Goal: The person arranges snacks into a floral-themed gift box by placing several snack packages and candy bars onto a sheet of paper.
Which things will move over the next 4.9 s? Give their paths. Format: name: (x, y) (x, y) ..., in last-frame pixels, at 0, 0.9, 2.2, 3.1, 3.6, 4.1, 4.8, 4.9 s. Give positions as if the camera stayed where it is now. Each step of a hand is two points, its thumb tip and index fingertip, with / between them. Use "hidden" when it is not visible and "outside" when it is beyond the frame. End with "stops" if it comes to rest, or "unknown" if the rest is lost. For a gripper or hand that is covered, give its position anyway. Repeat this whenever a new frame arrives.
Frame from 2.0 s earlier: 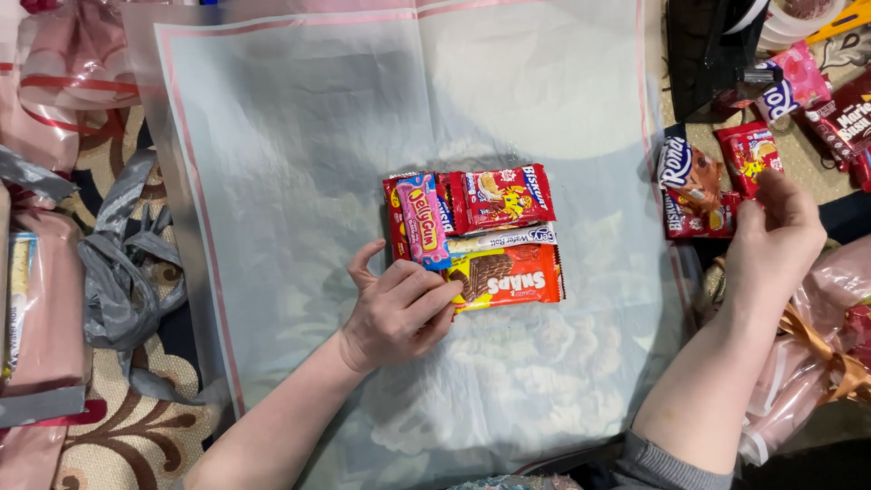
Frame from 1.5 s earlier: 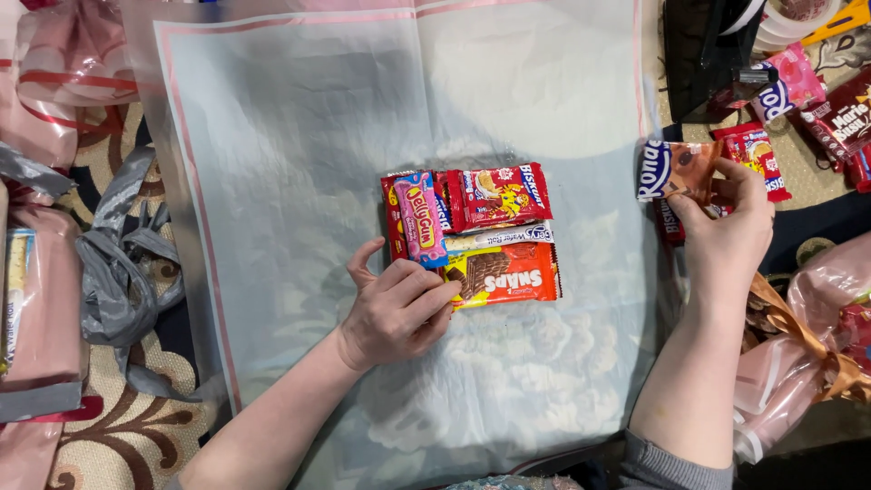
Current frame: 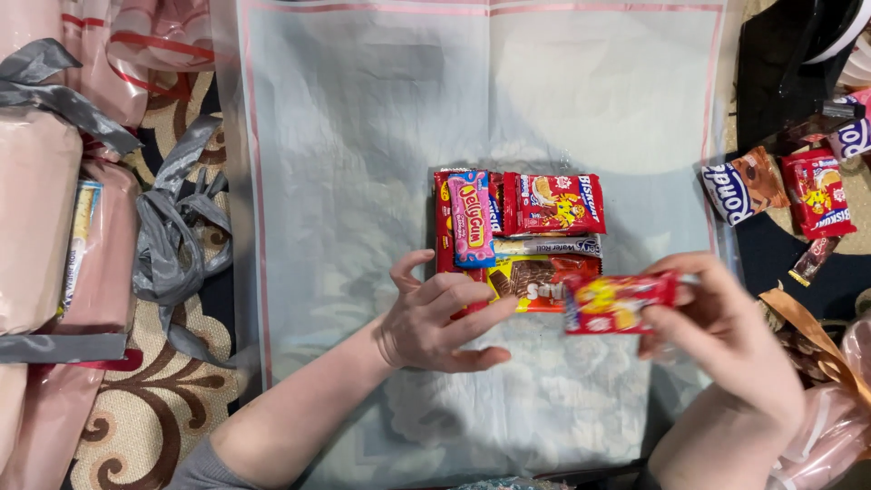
brown Ronde snack packet: (744, 186) (744, 186) (744, 186) (718, 185) (643, 224) (552, 279) stops
red Biskuat packet: (621, 304) (545, 346) (553, 284) (538, 284) (520, 289) stops
left hand: (508, 356)/(510, 306) (516, 364)/(528, 327) (514, 321)/(510, 291) (517, 309)/(510, 292) (516, 312)/(500, 298) (514, 316)/(494, 298) (513, 317)/(485, 298) (514, 319)/(485, 298)
right hand: (655, 317)/(653, 278) (714, 274)/(722, 243) (558, 316)/(560, 258) (701, 206)/(764, 171) (655, 275)/(712, 193) (581, 318)/(581, 242) (629, 289)/(632, 271) (627, 291)/(629, 275)

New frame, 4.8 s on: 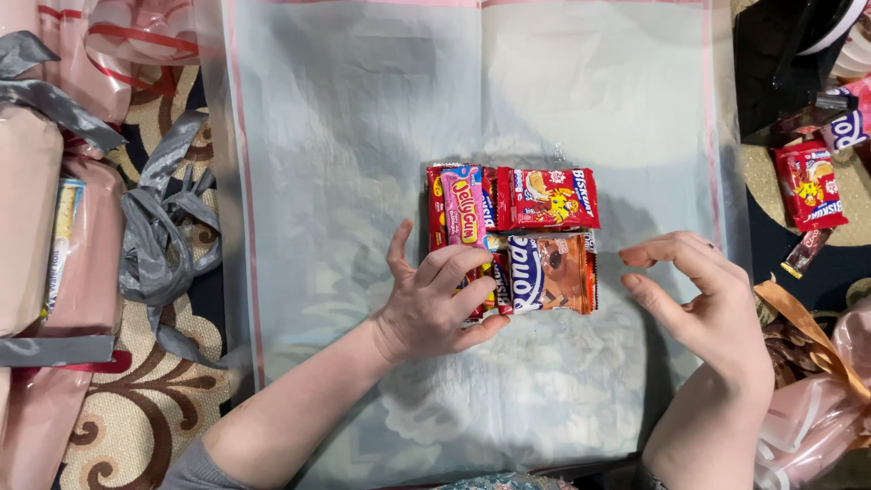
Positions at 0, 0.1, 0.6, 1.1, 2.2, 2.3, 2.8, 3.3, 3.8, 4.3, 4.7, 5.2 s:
brown Ronde snack packet: (550, 274) (550, 274) (550, 274) (553, 278) (837, 248) stops
red Biskuat packet: (808, 185) (808, 185) (808, 185) (808, 185) (808, 185) (808, 185) (808, 185) (836, 170) (775, 206) (729, 196) (704, 190) (595, 263)
left hand: (509, 311)/(481, 292) (510, 313)/(481, 292) (512, 306)/(492, 290) (511, 308)/(490, 293) (509, 306)/(493, 290) (509, 307)/(493, 289) (508, 307)/(494, 290) (508, 307)/(494, 290) (511, 310)/(496, 292) (495, 304)/(475, 300) (502, 310)/(487, 293) (469, 290)/(465, 284)
right hand: (624, 281)/(627, 263) (622, 283)/(624, 268) (585, 282)/(591, 293) (603, 270)/(603, 288) (865, 268)/outside outside outside (843, 196)/(866, 179) (795, 227)/(813, 216) (710, 225)/(763, 199) (715, 234)/(767, 178) (634, 294)/(646, 222)

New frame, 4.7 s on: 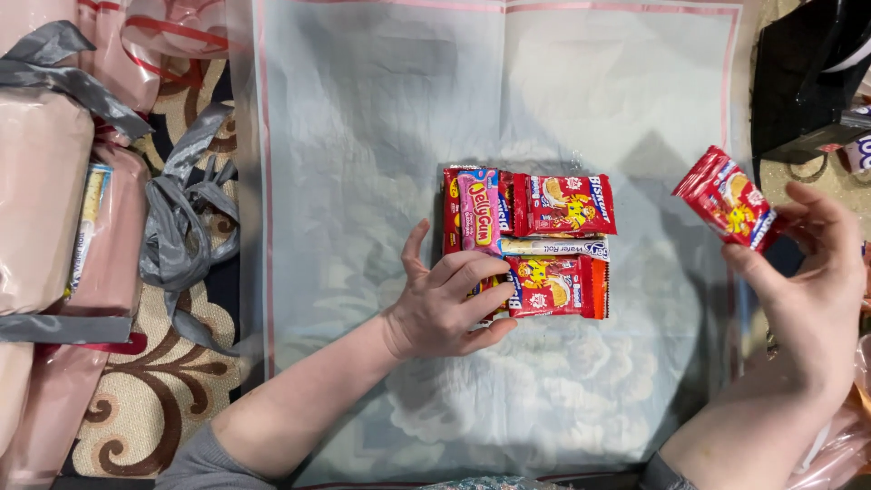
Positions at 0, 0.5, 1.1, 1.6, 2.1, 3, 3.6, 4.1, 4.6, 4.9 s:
red Biskuat packet: (728, 200) (615, 269) (801, 238) stops
pink Ronde snack packet: (860, 150) (860, 150) (860, 150) (752, 207) (621, 275) (543, 320) (557, 342) (537, 306) (571, 276) (572, 277)
left hand: (516, 311)/(501, 293) (485, 289)/(480, 283) (479, 283)/(482, 277) (487, 287)/(489, 276) (521, 337)/(515, 272) (507, 311)/(505, 303) (511, 351)/(514, 340) (505, 319)/(498, 309) (519, 320)/(531, 310) (519, 321)/(514, 315)
right hand: (735, 246)/(792, 191) (650, 303)/(666, 230) outside outside (673, 255)/(658, 232) (719, 221)/(733, 188) (808, 224)/(813, 182) (593, 308)/(584, 280) (607, 262)/(597, 247) (601, 282)/(630, 260)

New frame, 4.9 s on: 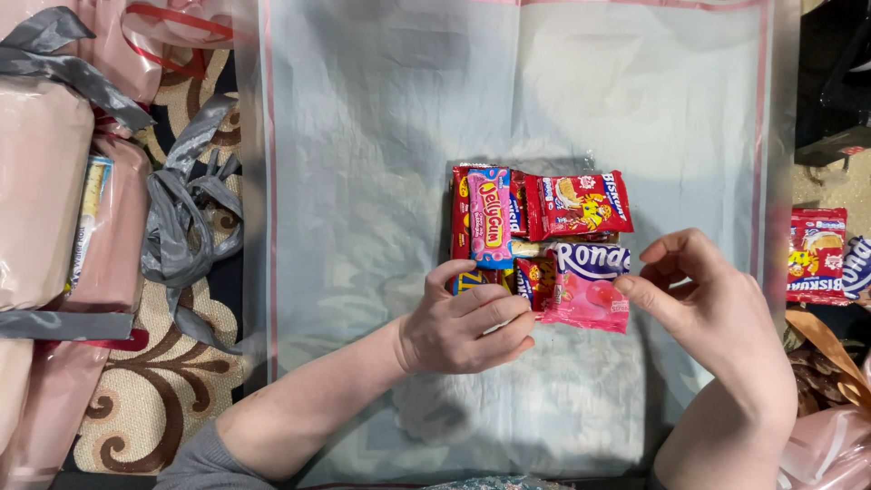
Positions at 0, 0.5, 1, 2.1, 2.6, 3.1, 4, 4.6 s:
brown Ronde snack packet: (857, 268) (866, 262) outside (870, 263) outside (711, 166) (570, 212) (532, 230)
pink Ronde snack packet: (591, 284) (744, 255) (853, 178) stops
left hand: (532, 327)/(528, 321) (514, 324)/(498, 325) (462, 256)/(463, 272) (476, 260)/(471, 273) (476, 262)/(471, 279) (486, 256)/(483, 268) (519, 239)/(542, 196) (538, 257)/(524, 206)
right hand: (616, 287)/(646, 266) (781, 249)/(779, 229) (857, 263)/outside outside outside (713, 189)/(758, 156) (575, 230)/(567, 221) (581, 239)/(584, 227)

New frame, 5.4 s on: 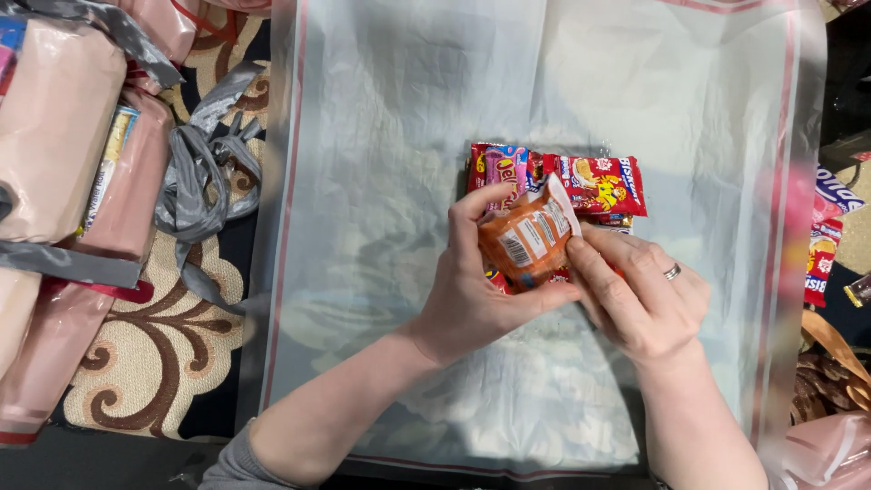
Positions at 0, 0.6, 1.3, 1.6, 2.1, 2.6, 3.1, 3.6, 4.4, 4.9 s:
brown Ronde snack packet: (531, 238) (540, 249) (543, 243) (552, 241) (590, 275) (597, 243) (707, 211) (667, 231) (627, 260) (695, 246)
red Biskuat packet: (571, 292) (571, 292) (571, 292) (571, 292) (571, 292) (571, 292) (569, 277) (582, 349) (567, 350) (567, 350)
left hand: (571, 292)/(512, 195) (557, 285)/(532, 219) (563, 288)/(529, 213) (554, 278)/(518, 169) (557, 275)/(567, 231) (546, 256)/(538, 219) (557, 295)/(548, 300) (560, 306)/(543, 324) (538, 271)/(526, 284) (541, 276)/(523, 289)
right hand: (571, 260)/(577, 244) (581, 265)/(579, 261) (582, 276)/(586, 261) (638, 265)/(625, 247) (597, 264)/(612, 221) (648, 228)/(666, 197) (751, 197)/(766, 183) (702, 223)/(716, 208) (666, 253)/(673, 231) (642, 258)/(641, 246)

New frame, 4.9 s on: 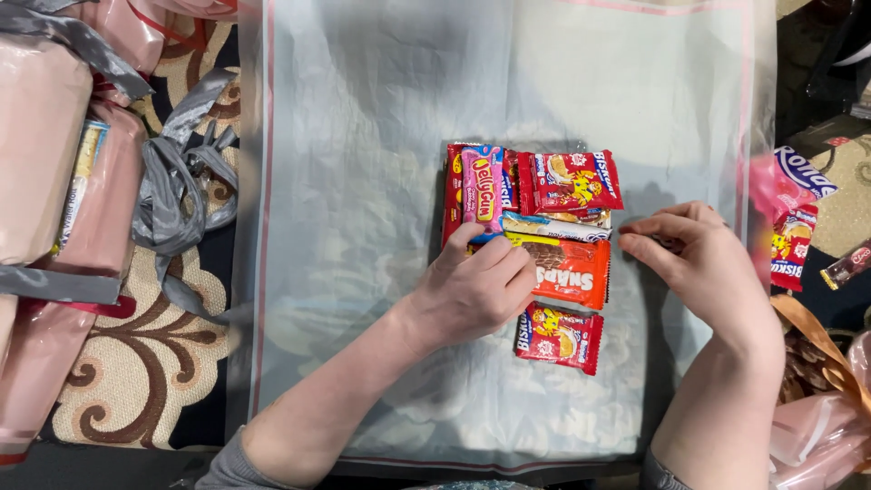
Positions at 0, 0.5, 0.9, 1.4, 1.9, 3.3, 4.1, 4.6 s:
brown Ronde snack packet: (667, 242) (667, 242) (667, 242) (667, 242) (667, 242) (667, 242) (541, 277) (534, 271)
white wafer roll stick: (557, 227) (555, 226) (558, 233) (554, 232) (541, 236) (529, 235) stops
left hand: (529, 265)/(512, 279) (532, 265)/(513, 280) (531, 265)/(513, 280) (545, 286)/(517, 273) (488, 220)/(485, 196) (492, 224)/(492, 191) (488, 246)/(496, 230) (515, 280)/(509, 241)
right hand: (631, 242)/(630, 229) (609, 236)/(616, 225) (620, 233)/(623, 224) (617, 220)/(628, 239) (592, 228)/(612, 145) (678, 258)/(691, 192) (546, 308)/(555, 236) (552, 312)/(561, 233)

